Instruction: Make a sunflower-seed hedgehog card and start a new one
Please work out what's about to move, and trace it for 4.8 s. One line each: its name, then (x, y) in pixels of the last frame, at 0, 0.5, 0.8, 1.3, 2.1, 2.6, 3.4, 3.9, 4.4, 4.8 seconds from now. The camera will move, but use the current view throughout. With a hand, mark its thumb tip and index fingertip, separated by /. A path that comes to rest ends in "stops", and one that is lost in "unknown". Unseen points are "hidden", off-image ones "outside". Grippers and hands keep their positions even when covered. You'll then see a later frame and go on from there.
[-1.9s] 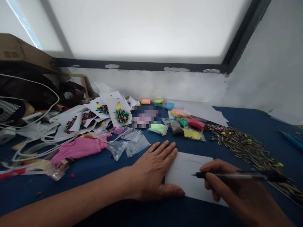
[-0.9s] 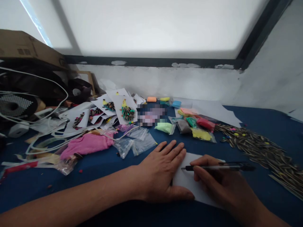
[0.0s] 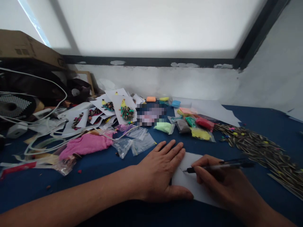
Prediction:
black pen: (218, 167) (224, 166) (229, 165) (234, 165) (240, 169) (233, 168) (232, 173) (253, 164) (254, 163) (243, 177)
white card with hedgehog outline: (201, 178) (201, 178) (201, 178) (201, 178) (201, 178) (201, 178) (201, 178) (201, 178) (206, 184) (203, 183)
left hand: (197, 201)/(188, 151) (197, 201)/(188, 151) (197, 200)/(188, 151) (195, 200)/(188, 151) (198, 202)/(187, 151) (199, 202)/(188, 151) (197, 201)/(188, 151) (199, 203)/(188, 152) (185, 173)/(188, 156) (195, 194)/(192, 156)
right hand: (193, 166)/(194, 176) (199, 166)/(202, 179) (206, 168)/(213, 182) (216, 172)/(227, 183) (207, 166)/(206, 173) (204, 165)/(203, 171) (204, 169)/(204, 181) (218, 158)/(217, 170) (223, 156)/(220, 174) (209, 169)/(209, 176)

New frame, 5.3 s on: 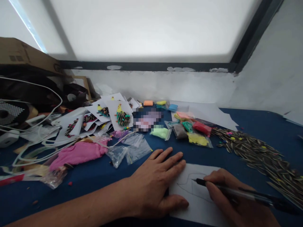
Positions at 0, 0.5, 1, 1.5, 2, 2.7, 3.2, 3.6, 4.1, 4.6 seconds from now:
black pen: (244, 194) (239, 196) (239, 197) (238, 197) (247, 179) (237, 176) (252, 184) (234, 167) (232, 165) (250, 180)
white card with hedgehog outline: (200, 192) (200, 192) (200, 192) (200, 192) (200, 192) (201, 193) (194, 180) stops
right hand: (206, 182)/(204, 189) (203, 186)/(202, 195) (201, 185)/(200, 195) (201, 185)/(200, 193) (217, 172)/(215, 181) (220, 161)/(234, 186) (227, 155)/(239, 180) (222, 160)/(222, 182) (218, 161)/(218, 177) (215, 176)/(210, 181)

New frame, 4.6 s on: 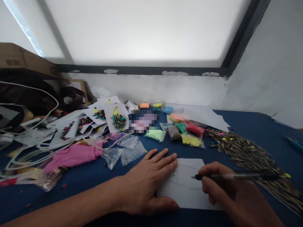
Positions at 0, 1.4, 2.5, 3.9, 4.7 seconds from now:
black pen: (234, 177) (239, 176) (232, 195) (231, 195) (230, 191)
right hand: (203, 174)/(200, 179) (209, 169)/(215, 187) (193, 184)/(197, 198) (192, 183)/(195, 196) (193, 182)/(196, 197)

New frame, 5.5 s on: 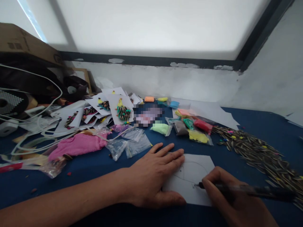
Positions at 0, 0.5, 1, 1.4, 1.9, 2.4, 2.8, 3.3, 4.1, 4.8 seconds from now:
black pen: (244, 190) (250, 192) (257, 194) (257, 195) (257, 193) (257, 190) (262, 185) (242, 182) (237, 169) (229, 153)

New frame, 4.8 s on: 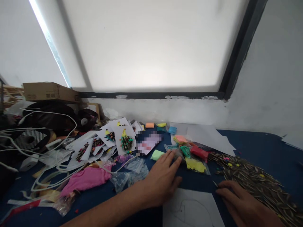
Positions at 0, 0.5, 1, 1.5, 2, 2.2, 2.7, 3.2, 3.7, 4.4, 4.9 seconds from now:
bag of brown clay: (177, 155) (183, 166) (184, 164) (184, 163) (186, 171) (186, 172) (188, 172) (197, 183) (197, 183) (199, 179) (200, 179)
bag of red clay: (199, 153) (199, 153) (198, 151) (204, 151) (212, 152) (208, 152) stops
bag of dark green clay: (185, 151) (185, 151) (188, 155) hidden hidden hidden (201, 158) stops
bag of pale green clay: (157, 155) (157, 155) (157, 155) (165, 154) stops
left hand: (181, 182)/(181, 160) (187, 177)/(187, 164) (190, 184)/(191, 173) (187, 181)/(191, 170) (189, 176)/(191, 166) (186, 174)/(188, 165) (196, 162)/(195, 159) (202, 176)/(194, 174) (200, 176)/(193, 175) (202, 177)/(195, 170) (199, 170)/(196, 166)

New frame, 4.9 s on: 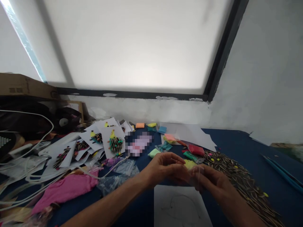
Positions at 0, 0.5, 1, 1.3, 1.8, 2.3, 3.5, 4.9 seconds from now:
left hand: (188, 167)/(185, 163) (189, 161)/(179, 167) (187, 161)/(179, 173) (187, 166)/(177, 169) (188, 166)/(178, 172) (189, 166)/(181, 174) (189, 169)/(185, 174) (189, 168)/(184, 174)
right hand: (192, 170)/(192, 179) (194, 170)/(195, 181) (196, 172)/(192, 178) (193, 172)/(191, 179) (190, 174)/(193, 187) (193, 172)/(194, 177) (193, 173)/(191, 179) (187, 179)/(181, 171)

